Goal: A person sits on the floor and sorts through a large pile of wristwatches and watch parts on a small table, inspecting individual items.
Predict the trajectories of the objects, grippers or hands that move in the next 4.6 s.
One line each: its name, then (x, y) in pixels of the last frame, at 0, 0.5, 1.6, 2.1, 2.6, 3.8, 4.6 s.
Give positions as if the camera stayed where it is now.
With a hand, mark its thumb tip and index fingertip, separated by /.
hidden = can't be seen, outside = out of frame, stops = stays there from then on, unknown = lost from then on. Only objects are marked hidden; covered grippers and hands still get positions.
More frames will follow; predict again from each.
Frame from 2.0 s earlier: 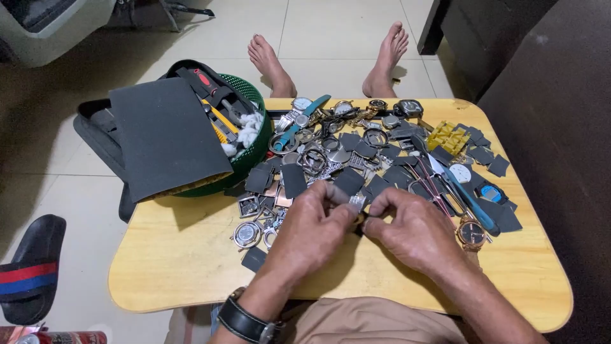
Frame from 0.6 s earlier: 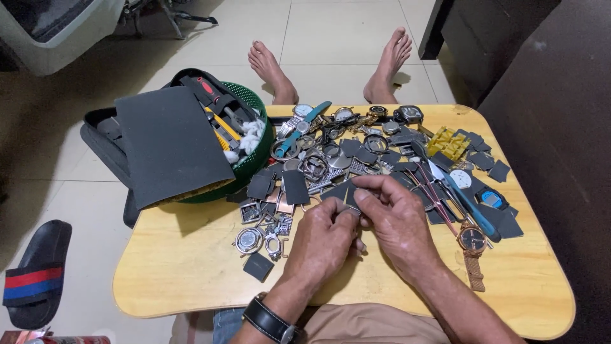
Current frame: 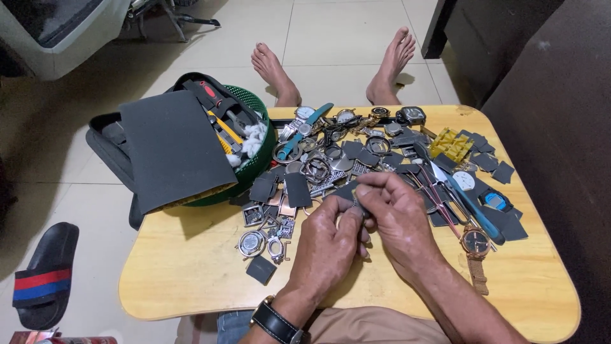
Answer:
silver metal-band wristwatch: (363, 214) (367, 210) (362, 213) (363, 219) (350, 204) (354, 208) (354, 215)
small gray sandpaper piece: (358, 190) (368, 187) (357, 182) hidden hidden (352, 182) (343, 185)
left hand: (358, 213)/(364, 222) (362, 214)/(365, 229) (354, 206)/(370, 212) (357, 214)/(367, 220) (347, 208)/(357, 212) (348, 209)/(360, 218) (344, 210)/(359, 212)
right hand: (360, 195)/(357, 181) (371, 192)/(374, 177) (356, 187)/(357, 179) (361, 195)/(364, 185) (347, 184)/(345, 175) (352, 187)/(352, 177) (342, 191)/(345, 171)

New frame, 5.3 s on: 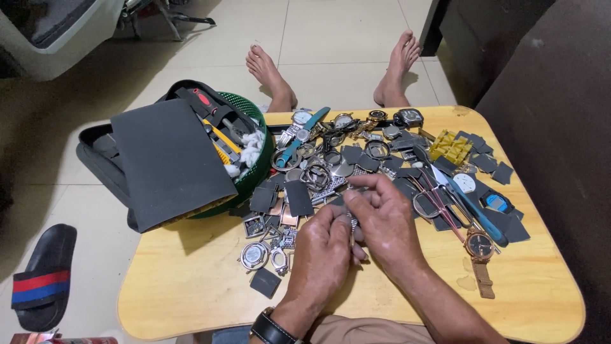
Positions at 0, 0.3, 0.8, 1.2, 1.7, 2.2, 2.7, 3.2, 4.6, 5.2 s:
silver metal-band wristwatch: (353, 222) (357, 219) (347, 225) (342, 215) (342, 218) (345, 219) (342, 211) (348, 206) (357, 216) (354, 204)
small gray sandpaper piece: (348, 194) (352, 186) (339, 201) (340, 200) (342, 190) (346, 185) (342, 187) (350, 177) (354, 174) (356, 174)
left hand: (347, 221)/(360, 220) (349, 224)/(363, 228) (343, 216)/(357, 211) (347, 229)/(356, 204) (351, 223)/(359, 198) (353, 223)/(361, 203) (348, 214)/(359, 202) (351, 213)/(361, 208) (356, 217)/(363, 218) (349, 204)/(360, 204)
right hand: (347, 199)/(348, 183) (352, 191)/(353, 182) (340, 207)/(345, 179) (340, 205)/(347, 181) (341, 195)/(340, 190) (346, 189)/(351, 185) (341, 193)/(339, 187) (354, 179)/(363, 172) (356, 175)/(362, 170) (357, 174)/(364, 164)

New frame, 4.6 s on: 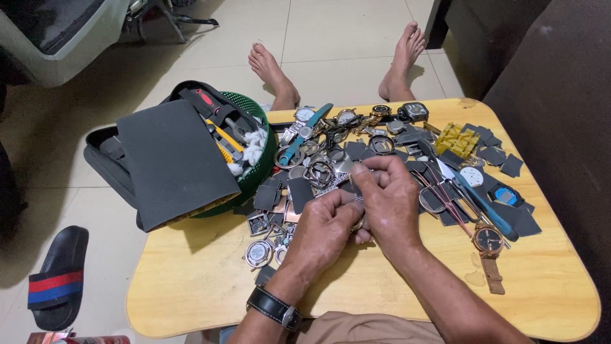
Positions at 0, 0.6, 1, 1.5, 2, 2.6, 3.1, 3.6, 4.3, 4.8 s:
silver metal-band wristwatch: (359, 210) (357, 198) (359, 200) (351, 196) (357, 194) (359, 193) (355, 196) (348, 198) (348, 196) (343, 203)
small gray sandpaper piece: (356, 168) (358, 169) (360, 163) (349, 167) (355, 164) (361, 163) (354, 172) (345, 177) (349, 170) (342, 175)
left hand: (358, 211)/(366, 212) (351, 198)/(362, 199) (350, 200)/(363, 200) (342, 191)/(356, 193) (349, 197)/(361, 199) (351, 199)/(360, 197) (346, 198)/(362, 195) (344, 196)/(360, 193) (346, 196)/(356, 186) (344, 192)/(353, 186)
right hand: (358, 169)/(364, 164) (359, 168)/(366, 158) (362, 162)/(367, 156) (350, 167)/(349, 164) (355, 163)/(359, 161) (361, 162)/(369, 155) (355, 170)/(364, 158) (340, 174)/(355, 159) (351, 170)/(362, 158) (342, 172)/(354, 158)

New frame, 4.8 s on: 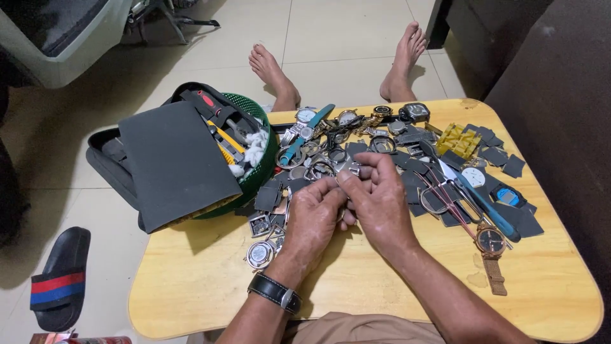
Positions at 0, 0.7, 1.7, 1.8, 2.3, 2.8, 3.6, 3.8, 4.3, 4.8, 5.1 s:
silver metal-band wristwatch: (344, 204) (356, 193) (350, 200) (352, 200) (350, 199) (356, 198) (344, 209) (348, 203) (352, 199) (355, 202) (356, 206)
small gray sandpaper piece: (343, 176) (359, 166) (345, 177) (351, 174) (349, 175) (360, 168) (341, 183) (349, 175) (352, 172) (357, 170) (351, 170)
left hand: (345, 193)/(354, 187) (349, 198)/(358, 192) (344, 193)/(357, 195) (347, 195)/(360, 193) (347, 197)/(356, 191) (348, 201)/(358, 189) (344, 198)/(357, 190) (344, 203)/(351, 183) (345, 199)/(338, 165) (351, 206)/(339, 166) (356, 206)/(343, 167)
right hand: (342, 173)/(355, 159) (356, 164)/(363, 158) (343, 177)/(357, 160) (353, 175)/(363, 161) (347, 171)/(359, 157) (358, 168)/(365, 160) (340, 179)/(357, 160) (349, 174)/(362, 161) (353, 173)/(363, 161) (359, 170)/(368, 160) (351, 173)/(361, 162)

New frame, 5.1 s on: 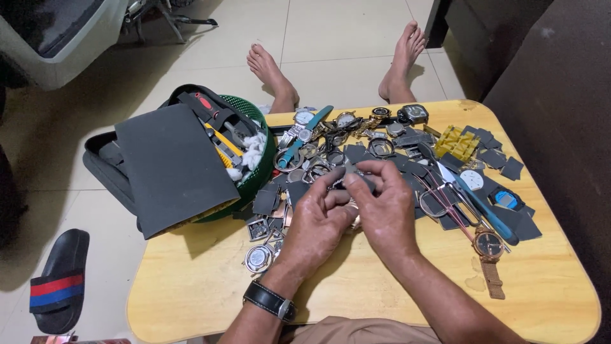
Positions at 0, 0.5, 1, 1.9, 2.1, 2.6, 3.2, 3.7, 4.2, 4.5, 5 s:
silver metal-band wristwatch: (354, 210) (359, 209) (345, 202) (348, 202) (347, 203) (349, 204) (344, 201) (348, 204) (350, 203) stops
left hand: (354, 211)/(342, 171) (362, 215)/(362, 202) (350, 208)/(354, 193) (355, 210)/(365, 193) (351, 211)/(362, 189) (353, 212)/(358, 187) (353, 211)/(357, 188) (355, 213)/(363, 191) (354, 213)/(363, 190) (355, 218)/(362, 187) (355, 218)/(365, 182)
right hand: (350, 177)/(359, 166) (362, 175)/(373, 179) (340, 181)/(357, 173) (346, 176)/(355, 169) (345, 175)/(353, 168) (357, 170)/(364, 164) (350, 174)/(363, 159) (357, 172)/(359, 164) (358, 171)/(364, 160) (360, 173)/(363, 162) (348, 175)/(356, 158)

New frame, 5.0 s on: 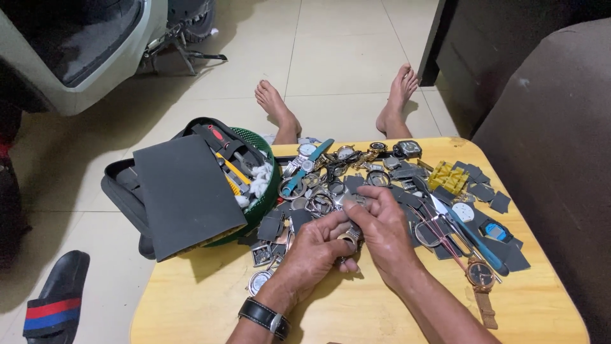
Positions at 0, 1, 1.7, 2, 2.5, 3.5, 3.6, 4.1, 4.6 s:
silver metal-band wristwatch: (349, 238) (354, 233) (347, 237) (350, 233) (354, 233) (352, 231) (349, 231) (353, 224) (356, 227)
small gray sandpaper piece: (347, 203) (362, 195) (346, 212) (350, 209) (364, 197) (351, 201) (346, 205) (357, 199) (359, 199)
left hand: (355, 248)/(364, 213) (357, 248)/(362, 212) (352, 241)/(358, 215) (355, 240)/(360, 213) (355, 245)/(359, 216) (354, 231)/(358, 225) (351, 233)/(357, 226) (350, 231)/(356, 221) (353, 232)/(358, 220)
right hand: (347, 206)/(355, 190) (360, 197)/(361, 190) (348, 211)/(358, 189) (350, 211)/(360, 190) (363, 199)/(365, 189) (350, 200)/(353, 195) (346, 205)/(345, 202) (359, 198)/(363, 190) (359, 199)/(365, 190)

